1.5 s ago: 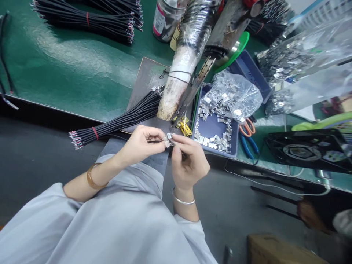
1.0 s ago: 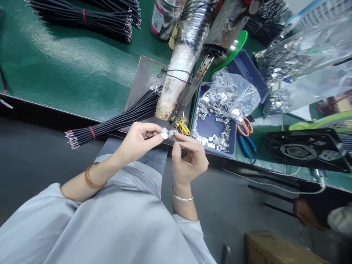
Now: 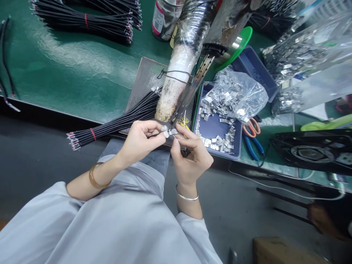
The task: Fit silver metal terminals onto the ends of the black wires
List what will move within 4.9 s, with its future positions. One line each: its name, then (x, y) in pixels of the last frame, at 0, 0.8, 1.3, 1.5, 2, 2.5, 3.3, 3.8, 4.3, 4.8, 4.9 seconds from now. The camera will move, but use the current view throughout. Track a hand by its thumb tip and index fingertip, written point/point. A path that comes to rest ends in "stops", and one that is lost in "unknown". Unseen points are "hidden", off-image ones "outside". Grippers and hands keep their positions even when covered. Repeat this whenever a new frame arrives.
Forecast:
silver metal terminal: (173, 131) (172, 132) (173, 136) (174, 144) (173, 139) (171, 134) (172, 133) (172, 134) (164, 146) hidden hidden
single black wire: (153, 133) (154, 135) (155, 138) (153, 143) (152, 142) (154, 138) (156, 137) (156, 137) (150, 150) hidden hidden
thin solder wire: (184, 119) hidden hidden hidden hidden hidden hidden hidden (217, 108) (218, 112) (218, 112)
left hand: (170, 136)/(169, 139) (169, 134)/(167, 140) (170, 139)/(168, 144) (172, 146)/(168, 149) (167, 143)/(164, 151) (164, 134)/(162, 145) (166, 134)/(168, 139) (166, 134)/(167, 140) (162, 149)/(163, 153) (153, 118)/(157, 124) (152, 118)/(157, 123)
right hand: (173, 139)/(174, 143) (172, 134)/(173, 138) (172, 141)/(172, 145) (174, 147)/(172, 151) (182, 142)/(183, 143) (171, 139)/(171, 142) (171, 138)/(172, 145) (171, 139)/(171, 146) (195, 139)/(201, 140) (218, 125)/(223, 127) (216, 127)/(220, 129)

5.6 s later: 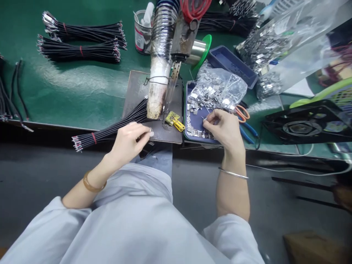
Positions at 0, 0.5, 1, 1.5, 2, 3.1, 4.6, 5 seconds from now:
silver metal terminal: hidden (206, 120) (176, 134) (164, 134) (162, 133) (167, 133) (164, 128) (164, 128)
single black wire: (141, 137) (150, 135) (147, 140) (146, 138) (147, 139) (147, 138) (146, 132) (148, 132)
thin solder wire: (206, 109) hidden hidden hidden (167, 123) hidden (175, 119) (173, 116)
left hand: (151, 131)/(151, 135) (154, 136)/(155, 136) (164, 140)/(158, 144) (167, 140)/(161, 145) (167, 142)/(159, 147) (166, 141)/(159, 143) (161, 131)/(162, 135) (161, 130)/(164, 134)
right hand: (204, 123)/(208, 124) (206, 121)/(209, 122) (178, 137)/(178, 141) (164, 138)/(162, 138) (164, 139)/(160, 139) (170, 137)/(166, 136) (166, 137)/(166, 145) (166, 139)/(166, 144)

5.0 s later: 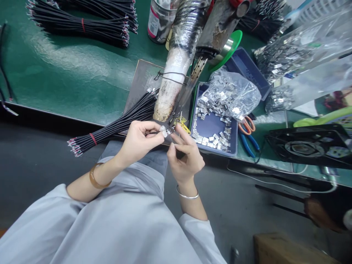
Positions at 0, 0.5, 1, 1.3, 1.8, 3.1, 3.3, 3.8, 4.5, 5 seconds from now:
right hand: (170, 143)/(169, 149) (169, 142)/(170, 148) (172, 139)/(170, 147) (170, 139)/(169, 146) (171, 139)/(172, 143) stops

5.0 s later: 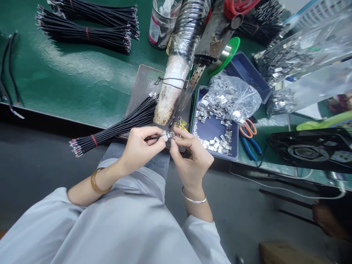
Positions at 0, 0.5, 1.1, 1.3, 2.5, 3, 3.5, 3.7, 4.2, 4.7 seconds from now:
bundle of black wires with red band: (116, 128) (116, 128) (116, 128) (116, 128) (116, 128) (116, 128) (116, 128) (116, 128) (96, 146) (88, 171)
silver metal terminal: (171, 134) (172, 134) (172, 146) (170, 148) (169, 132) (170, 134) (171, 156) hidden hidden hidden
single black wire: (153, 137) (154, 138) (151, 142) (152, 146) (151, 138) (152, 139) (156, 155) hidden hidden hidden
thin solder wire: hidden hidden (179, 133) (176, 132) hidden hidden (185, 123) (181, 129) stops
left hand: (164, 138)/(167, 144) (164, 137)/(169, 141) (168, 148)/(163, 151) (164, 149)/(164, 153) (163, 136)/(164, 141) (163, 137)/(164, 142) (166, 160)/(167, 157) (141, 150)/(143, 134) (80, 152)/(92, 138) (65, 174)/(85, 165)
right hand: (172, 140)/(171, 145) (170, 139)/(170, 145) (171, 149)/(169, 152) (173, 142)/(175, 146) (170, 138)/(169, 142) (170, 139)/(169, 142) (192, 153)/(197, 147) (219, 171)/(227, 160) (158, 181)/(157, 175) (145, 179)/(144, 173)

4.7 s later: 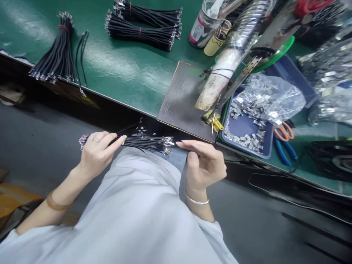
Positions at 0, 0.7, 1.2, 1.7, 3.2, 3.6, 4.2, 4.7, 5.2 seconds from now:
bundle of black wires with red band: (131, 142) (141, 136) (135, 153) (131, 156) (138, 153) (137, 150) (136, 152) (131, 152) (131, 153)
left hand: (112, 142)/(127, 138) (127, 155)/(132, 140) (148, 169)/(152, 164) (151, 146)/(148, 146) (148, 141)/(153, 126) (146, 142)/(152, 125) (146, 139)/(153, 123) (139, 135)/(144, 122) (140, 135)/(146, 123)
right hand: (187, 151)/(190, 144) (132, 140)/(129, 144) (142, 124)/(138, 115) (147, 128)/(146, 113) (154, 138)/(149, 141) (152, 138)/(150, 140) (152, 144)/(153, 148) (149, 139)/(147, 141) (146, 138)/(141, 138)

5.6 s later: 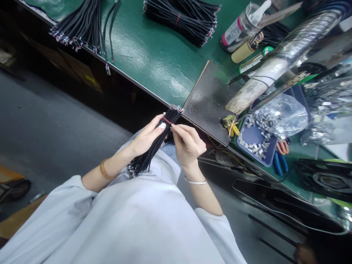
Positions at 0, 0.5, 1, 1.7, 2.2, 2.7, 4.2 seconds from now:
bundle of black wires with red band: (156, 141) (156, 141) (157, 141) (158, 140) (161, 131) (159, 133) (166, 136)
left hand: (167, 124)/(168, 116) (170, 124)/(170, 117) (170, 125)/(170, 117) (167, 126)/(170, 115) (176, 129)/(172, 132) (174, 139)/(164, 141) unknown
right hand: (173, 130)/(168, 126) (174, 129)/(170, 125) (174, 130)/(170, 126) (176, 131)/(175, 135) (179, 131)/(180, 135) (189, 120)/(195, 124) (156, 137)/(156, 135)

